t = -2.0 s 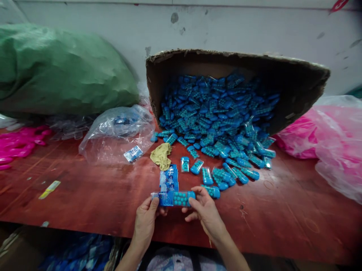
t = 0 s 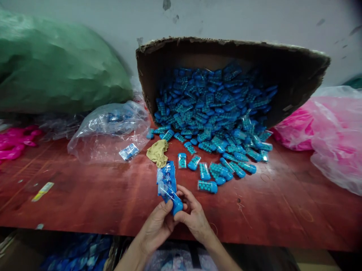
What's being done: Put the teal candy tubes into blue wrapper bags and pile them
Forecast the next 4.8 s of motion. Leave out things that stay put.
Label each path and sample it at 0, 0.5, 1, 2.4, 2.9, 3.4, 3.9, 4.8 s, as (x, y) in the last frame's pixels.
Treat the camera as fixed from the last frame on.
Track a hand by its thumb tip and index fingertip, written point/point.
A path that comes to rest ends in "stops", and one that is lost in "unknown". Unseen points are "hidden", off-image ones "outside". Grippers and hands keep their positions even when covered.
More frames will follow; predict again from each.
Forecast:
left hand: (174, 201)/(178, 198) (175, 200)/(181, 195) (175, 198)/(180, 194) (171, 196)/(174, 192) (173, 198)/(176, 194) (176, 199)/(179, 197) (176, 201)/(179, 198) (178, 202)/(184, 202)
right hand: (173, 217)/(177, 187) (177, 213)/(179, 186) (176, 213)/(179, 185) (175, 213)/(177, 191) (172, 218)/(177, 187) (172, 220)/(174, 192) (174, 220)/(173, 190) (179, 209)/(176, 197)

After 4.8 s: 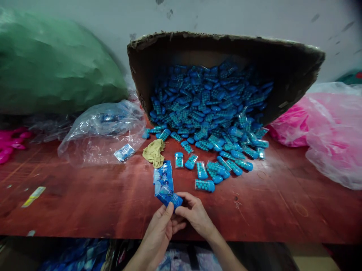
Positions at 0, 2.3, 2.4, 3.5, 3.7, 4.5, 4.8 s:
left hand: (174, 203)/(181, 203) (85, 210)/(81, 196) (113, 188)/(110, 173) (143, 189)/(140, 181) (139, 172)/(138, 162) (145, 173)/(145, 165) (155, 193)/(150, 184)
right hand: (176, 210)/(173, 197) (160, 213)/(157, 205) (161, 214)/(158, 207) (169, 190)/(166, 184) (159, 172)/(158, 161) (169, 185)/(167, 182) (169, 187)/(166, 185)

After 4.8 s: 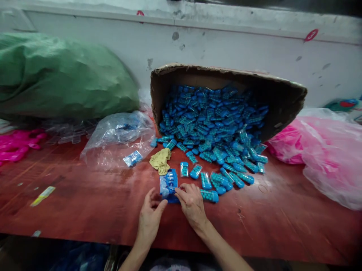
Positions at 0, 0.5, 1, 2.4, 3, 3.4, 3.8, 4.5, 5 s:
teal candy tube: (209, 195) (209, 195) (209, 195) (188, 205) (185, 209) (177, 212) (175, 209) (178, 212) (168, 211)
blue wrapper bag: (169, 194) (169, 203) (172, 202) (170, 201) (173, 205) (168, 205) (173, 206) (177, 211) (168, 212)
left hand: (163, 199)/(158, 191) (169, 200)/(170, 201) (169, 200)/(170, 207) (166, 197)/(169, 206) (168, 197)/(169, 202) (169, 199)/(170, 199) (173, 201)/(178, 201) (177, 206)/(181, 209) (168, 209)/(172, 209)
right hand: (177, 194)/(173, 192) (171, 199)/(170, 203) (186, 199)/(184, 200) (187, 210)/(186, 202) (181, 212)/(182, 203) (180, 217)/(176, 201) (175, 223)/(179, 197) (177, 226)/(176, 201) (178, 219)/(173, 204)

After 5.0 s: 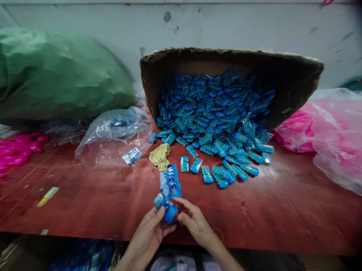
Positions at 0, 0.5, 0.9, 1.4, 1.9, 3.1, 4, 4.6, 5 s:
blue wrapper bag: hidden (170, 192) (170, 192) (169, 192) (168, 186) (171, 186) (160, 185) (167, 184) (169, 184)
left hand: (166, 207)/(171, 206) (126, 187)/(123, 175) (163, 157)/(159, 149) (158, 194)/(155, 186) (167, 191)/(165, 184) (172, 187)/(172, 187) (161, 184)/(158, 189) (170, 182)/(170, 186) (171, 185)/(170, 190)
right hand: (177, 216)/(172, 200) (177, 206)/(172, 199) (182, 192)/(177, 185) (176, 190)/(174, 186) (175, 187)/(171, 188) (176, 187)/(178, 192) (163, 169)/(164, 166) (171, 181)/(172, 189) (177, 176)/(179, 189)

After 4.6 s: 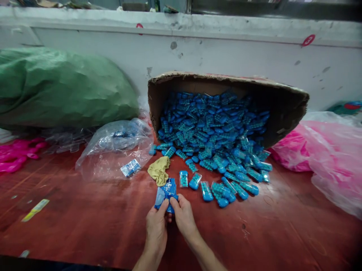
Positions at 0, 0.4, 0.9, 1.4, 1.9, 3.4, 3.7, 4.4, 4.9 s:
teal candy tube: (183, 178) (183, 178) (184, 178) (187, 205) (188, 206) (183, 217) (183, 221) (178, 222) (180, 217)
blue wrapper bag: (166, 200) (168, 201) (166, 204) (166, 205) (164, 206) (163, 204) (165, 206) (168, 209) (170, 207)
left hand: (170, 199)/(169, 202) (171, 202)/(170, 208) (166, 207)/(166, 212) (166, 206)/(165, 211) (165, 208)/(165, 212) (163, 204)/(163, 207) (164, 206)/(164, 205) (172, 211)/(177, 207) (180, 216)/(186, 216)
right hand: (171, 198)/(171, 206) (177, 192)/(179, 206) (184, 180)/(184, 175) (189, 196)/(186, 194) (193, 203)/(191, 200) (186, 216)/(187, 212) (186, 215)/(185, 214) (182, 235)/(183, 205) (183, 226)/(181, 207)

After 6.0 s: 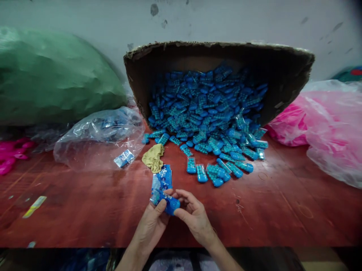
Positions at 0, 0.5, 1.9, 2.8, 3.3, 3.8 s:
teal candy tube: (170, 204) (170, 203) (170, 200) (171, 200) (84, 235) hidden
blue wrapper bag: (162, 199) (162, 198) (162, 194) (165, 198) (78, 237) hidden
left hand: (166, 198)/(168, 190) (169, 199)/(169, 193) (172, 199)/(173, 198) (175, 205)/(179, 208) (97, 230)/(104, 234) unknown
right hand: (176, 211)/(177, 192) (174, 214)/(176, 191) (173, 210)/(173, 194) (173, 211)/(173, 198) (172, 197)/(169, 192) (170, 193)/(169, 192)

